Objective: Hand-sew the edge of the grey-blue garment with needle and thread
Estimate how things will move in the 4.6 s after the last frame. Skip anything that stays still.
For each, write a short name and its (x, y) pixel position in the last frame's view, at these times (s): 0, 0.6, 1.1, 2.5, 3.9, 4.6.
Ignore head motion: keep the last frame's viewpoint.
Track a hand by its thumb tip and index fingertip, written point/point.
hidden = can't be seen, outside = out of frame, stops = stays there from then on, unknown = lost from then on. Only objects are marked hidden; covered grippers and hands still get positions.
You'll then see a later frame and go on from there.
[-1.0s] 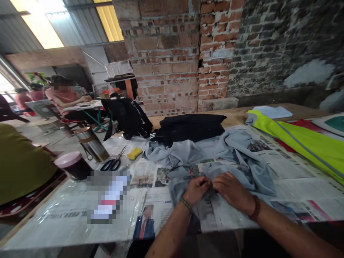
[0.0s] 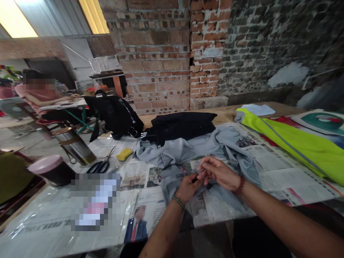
grey-blue garment: (219, 156) (216, 170) stops
sewing needle with thread: (200, 171) (224, 125) (247, 104) (209, 203) (208, 191) (207, 188)
left hand: (204, 179)/(204, 183) (203, 180)/(202, 182) (202, 180)/(202, 183) (197, 193)/(203, 192) (202, 191)/(206, 192) (203, 192)/(206, 191)
right hand: (203, 164)/(202, 165) (225, 129)/(224, 128) (245, 109)/(244, 107) (213, 205)/(209, 206) (213, 198)/(210, 201) (209, 194)/(209, 194)

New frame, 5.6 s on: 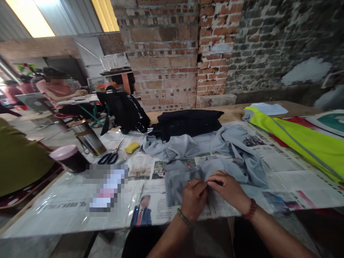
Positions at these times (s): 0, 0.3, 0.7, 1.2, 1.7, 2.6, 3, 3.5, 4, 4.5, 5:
grey-blue garment: (221, 166) (221, 164) (209, 171) (217, 168) (219, 167) (220, 168) (221, 154) (221, 159) stops
sewing needle with thread: (207, 182) (208, 180) (209, 163) (207, 141) (218, 110) (217, 109) (204, 168) (203, 175) (202, 178) (203, 175) (202, 173)
left hand: (204, 189)/(210, 186) (202, 189)/(208, 183) (200, 188)/(206, 185) (200, 185)/(205, 180) (200, 185)/(204, 181) (197, 184)/(201, 181) (200, 185)/(204, 184) (200, 184)/(203, 184) (200, 184)/(204, 186) (202, 186)/(207, 187) (203, 186)/(207, 186)
right hand: (208, 182)/(206, 184) (212, 176)/(209, 177) (209, 162)/(209, 165) (207, 141)/(209, 143) (219, 112)/(220, 111) (220, 111)/(220, 111) (211, 169)/(204, 173) (209, 177)/(208, 181) (209, 178)/(207, 182) (207, 177)/(196, 172) (202, 172)/(205, 175)

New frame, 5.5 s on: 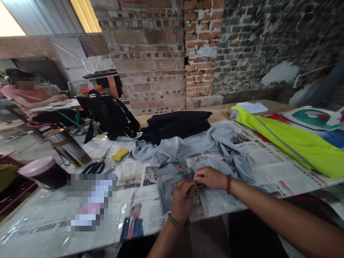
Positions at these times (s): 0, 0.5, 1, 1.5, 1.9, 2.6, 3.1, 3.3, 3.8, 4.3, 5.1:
grey-blue garment: (212, 163) (211, 166) (212, 168) (213, 169) (213, 169) (215, 152) (211, 169) stops
sewing needle with thread: (196, 184) (205, 187) (196, 187) (197, 187) (197, 187) (193, 160) (203, 121) (207, 107) (212, 93) (200, 194) (193, 188)
left hand: (193, 187)/(197, 187) (193, 186)/(197, 184) (194, 186)/(197, 193) (195, 187)/(195, 198) (194, 188)/(195, 196) (193, 186)/(195, 189) (191, 185)/(194, 188) (192, 184)/(194, 187) (192, 184)/(194, 187) (190, 182)/(190, 184) (188, 182)/(189, 182)
right hand: (195, 179)/(195, 184) (209, 189)/(209, 190) (200, 191)/(196, 187) (200, 190)/(197, 189) (201, 190)/(198, 190) (194, 160)/(193, 160) (205, 122)/(203, 122) (209, 109)/(208, 109) (213, 96)/(212, 94) (207, 196)/(201, 193) (193, 190)/(194, 191)

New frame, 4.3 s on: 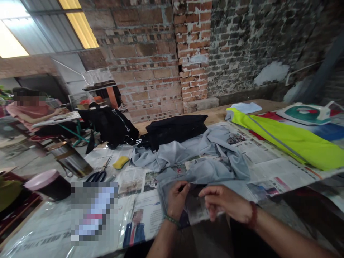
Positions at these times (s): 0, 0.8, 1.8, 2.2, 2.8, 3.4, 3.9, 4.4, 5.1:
grey-blue garment: (209, 170) (209, 169) (208, 169) (208, 169) (208, 168) (210, 165) (213, 157) (209, 170) (208, 172)
sewing needle with thread: (198, 196) (192, 190) (190, 189) (191, 188) (203, 180) (190, 180) (190, 161) (197, 133) (208, 119)
left hand: (189, 185)/(190, 187) (187, 184)/(188, 185) (186, 194)/(187, 182) (186, 189)/(191, 185) (186, 190)/(192, 185) (189, 189)/(192, 188) (189, 190)/(191, 194) (188, 190)/(192, 190) (184, 191)/(187, 188)
right hand: (205, 197)/(200, 194) (192, 192)/(193, 193) (192, 188)/(192, 188) (192, 189)/(192, 188) (207, 182)/(201, 181) (191, 174)/(192, 177) (191, 161)/(192, 163) (198, 138)/(197, 137) (211, 120)/(211, 119)

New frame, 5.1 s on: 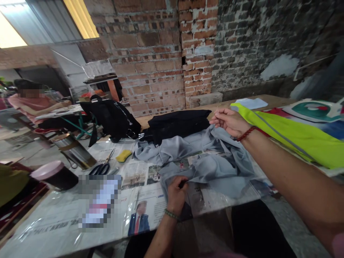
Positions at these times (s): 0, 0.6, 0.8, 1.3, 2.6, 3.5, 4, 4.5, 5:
grey-blue garment: (211, 166) (211, 166) (212, 152) (212, 158) stops
sewing needle with thread: (213, 113) (202, 134) (194, 167) (193, 175) (190, 176) (190, 176) (193, 187) (191, 176) (191, 176)
left hand: (186, 184)/(189, 181) (185, 184)/(188, 181) (186, 185)/(191, 183) (186, 187)/(191, 184) (189, 184)/(193, 183) (187, 182)/(191, 179) (189, 177)/(190, 177) stops
right hand: (216, 114)/(217, 113) (205, 137)/(203, 137) (199, 168)/(195, 171) (198, 175)/(196, 178) (192, 175)/(189, 171) (192, 176)/(193, 180) (195, 189)/(199, 190) (193, 185)/(192, 177) (192, 179)/(192, 179)

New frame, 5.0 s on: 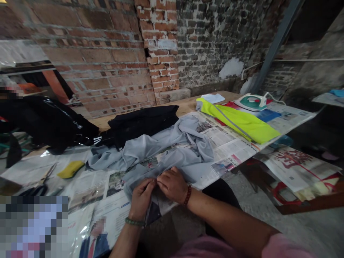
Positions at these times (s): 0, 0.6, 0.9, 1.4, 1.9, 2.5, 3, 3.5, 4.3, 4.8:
grey-blue garment: (176, 158) (177, 159) (176, 158) (182, 143) (174, 161) (173, 163) (174, 163) (175, 160) stops
sewing needle with thread: (156, 180) (153, 180) (151, 176) (146, 146) (142, 114) (141, 111) (179, 139) (178, 153) (176, 169) (169, 178)
right hand: (157, 183)/(158, 183) (156, 186)/(153, 186) (153, 176)/(151, 178) (148, 148)/(148, 149) (144, 120)/(145, 123) (143, 112)/(145, 116) (181, 143)/(181, 143) unknown

